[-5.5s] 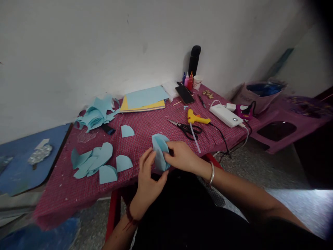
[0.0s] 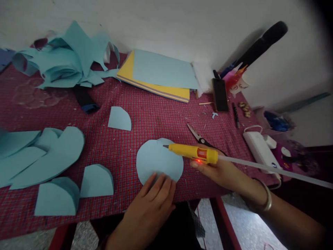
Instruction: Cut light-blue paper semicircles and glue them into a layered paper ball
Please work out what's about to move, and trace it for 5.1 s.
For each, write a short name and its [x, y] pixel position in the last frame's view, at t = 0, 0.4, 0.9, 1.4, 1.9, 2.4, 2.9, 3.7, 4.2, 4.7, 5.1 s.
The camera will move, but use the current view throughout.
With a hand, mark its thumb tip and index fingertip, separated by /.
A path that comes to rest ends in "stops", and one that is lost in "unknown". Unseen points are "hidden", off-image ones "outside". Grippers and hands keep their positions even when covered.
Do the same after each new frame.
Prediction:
yellow hot glue gun: [195, 153] [187, 151] [188, 153] [193, 156] [193, 167] [197, 170] [202, 193] [209, 171] [213, 190] [214, 195] [209, 201]
left hand: [174, 203]/[176, 184] [175, 203]/[177, 185] [176, 201]/[177, 184] [172, 202]/[172, 185] [153, 192]/[162, 185] [152, 194]/[162, 183] [156, 193]/[164, 186] [158, 192]/[164, 181] stops
right hand: [189, 162]/[186, 160] [182, 158]/[190, 159] [184, 160]/[185, 158] [192, 168]/[188, 166] [193, 179]/[188, 176] [191, 183]/[201, 179] [197, 197]/[209, 193] [203, 180]/[212, 179] [207, 198]/[218, 194] [207, 203]/[216, 200] [203, 205]/[214, 205]

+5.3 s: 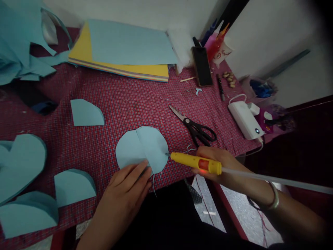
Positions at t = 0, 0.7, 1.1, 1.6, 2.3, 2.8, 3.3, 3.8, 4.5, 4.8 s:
yellow hot glue gun: [198, 163] [178, 136] [168, 132] [177, 133] [186, 135] [196, 144] [197, 160] [195, 169] [193, 155] [181, 151]
right hand: [191, 169]/[200, 168] [174, 140]/[182, 140] [164, 138]/[172, 137] [172, 139]/[177, 137] [180, 142]/[187, 142] [189, 154]/[199, 153] [191, 171]/[198, 166] [188, 177]/[197, 172] [185, 170]/[195, 166] [174, 156]/[182, 153]

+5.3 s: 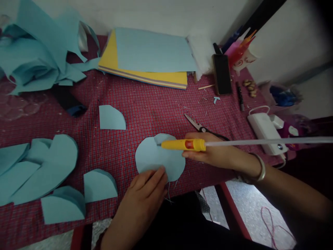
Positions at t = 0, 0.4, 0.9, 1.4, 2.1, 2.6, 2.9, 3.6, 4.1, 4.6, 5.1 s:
yellow hot glue gun: [185, 144] [234, 118] [230, 123] [234, 125] stops
folded light-blue paper piece: [112, 118] [112, 118] [112, 122] [136, 221] [181, 242] [180, 187] [182, 168] [175, 158] [176, 157] [172, 158] [171, 158]
left hand: [162, 189]/[169, 177] [152, 191]/[160, 180] [105, 120]/[104, 111] [118, 196]/[111, 199] outside [165, 225]/[179, 215] [202, 230]/[202, 210] [164, 184]/[175, 167] [167, 185]/[169, 174] [165, 186]/[167, 182] [164, 186]/[167, 181]
right hand: [181, 152]/[187, 148] [232, 126]/[234, 115] [239, 134]/[238, 122] [203, 229]/[189, 205] outside/[180, 236] [190, 172]/[192, 175] [188, 163]/[192, 164] [181, 152]/[180, 151] [183, 153]/[186, 159] [178, 153]/[181, 160] [177, 152]/[180, 159]

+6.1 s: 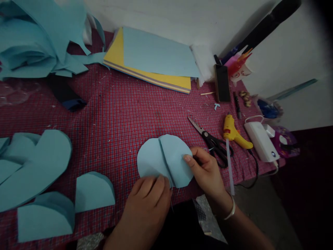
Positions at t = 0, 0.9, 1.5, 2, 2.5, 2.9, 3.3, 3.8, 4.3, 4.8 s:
left hand: [163, 192]/[170, 185] [166, 194]/[169, 190] [165, 193]/[169, 189] [165, 193]/[168, 189] [168, 194]/[172, 180] [175, 197]/[174, 178] [177, 198]/[173, 181] [175, 196]/[175, 179] [171, 193]/[175, 178] [165, 186]/[165, 173]
right hand: [184, 155]/[187, 163] [182, 155]/[186, 162] [183, 154]/[187, 163] [182, 154]/[186, 163] [181, 155]/[184, 163] [179, 156]/[183, 160] [183, 156]/[184, 153] [181, 152]/[182, 153] [169, 138]/[171, 137] [170, 139]/[170, 142]

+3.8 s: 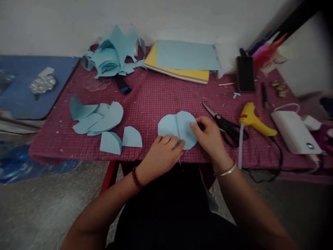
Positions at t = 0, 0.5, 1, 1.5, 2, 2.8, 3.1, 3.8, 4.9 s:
folded light-blue paper piece: [187, 129] [187, 131] [186, 133] [186, 133] [187, 132] [186, 130] [186, 131] [186, 135] [183, 136]
left hand: [183, 153]/[185, 144] [181, 152]/[185, 143] [176, 147]/[177, 139] [177, 145]/[179, 138] [176, 145]/[180, 139] [175, 146]/[179, 140] [174, 146]/[179, 139] [175, 148]/[178, 147] [180, 151]/[183, 147]
right hand: [192, 124]/[193, 126] [183, 115]/[185, 115] [184, 116]/[184, 118] [183, 117]/[184, 119] [184, 119]/[185, 122] [183, 117]/[182, 119] stops

